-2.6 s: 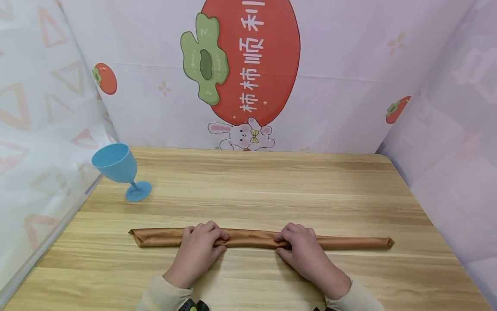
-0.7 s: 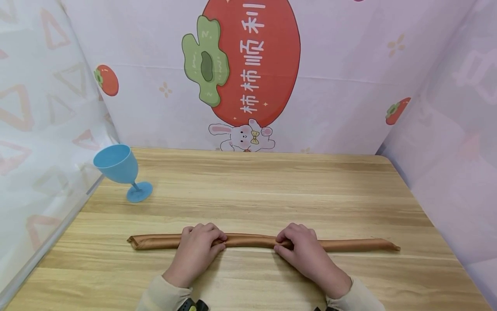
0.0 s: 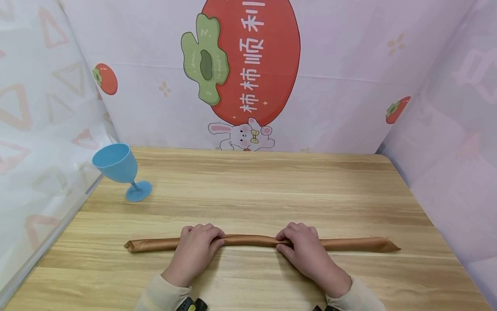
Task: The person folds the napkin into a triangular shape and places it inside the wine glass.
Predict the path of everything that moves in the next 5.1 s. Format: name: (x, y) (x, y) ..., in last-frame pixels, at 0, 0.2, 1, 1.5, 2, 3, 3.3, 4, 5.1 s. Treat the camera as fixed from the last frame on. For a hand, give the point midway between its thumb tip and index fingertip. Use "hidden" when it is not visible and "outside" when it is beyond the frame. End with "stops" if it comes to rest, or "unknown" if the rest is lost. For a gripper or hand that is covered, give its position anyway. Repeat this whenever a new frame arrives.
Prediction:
left hand: (223, 244) (223, 244) (223, 243) (223, 239) (224, 246) (235, 248) (245, 249) (256, 250) (262, 252)

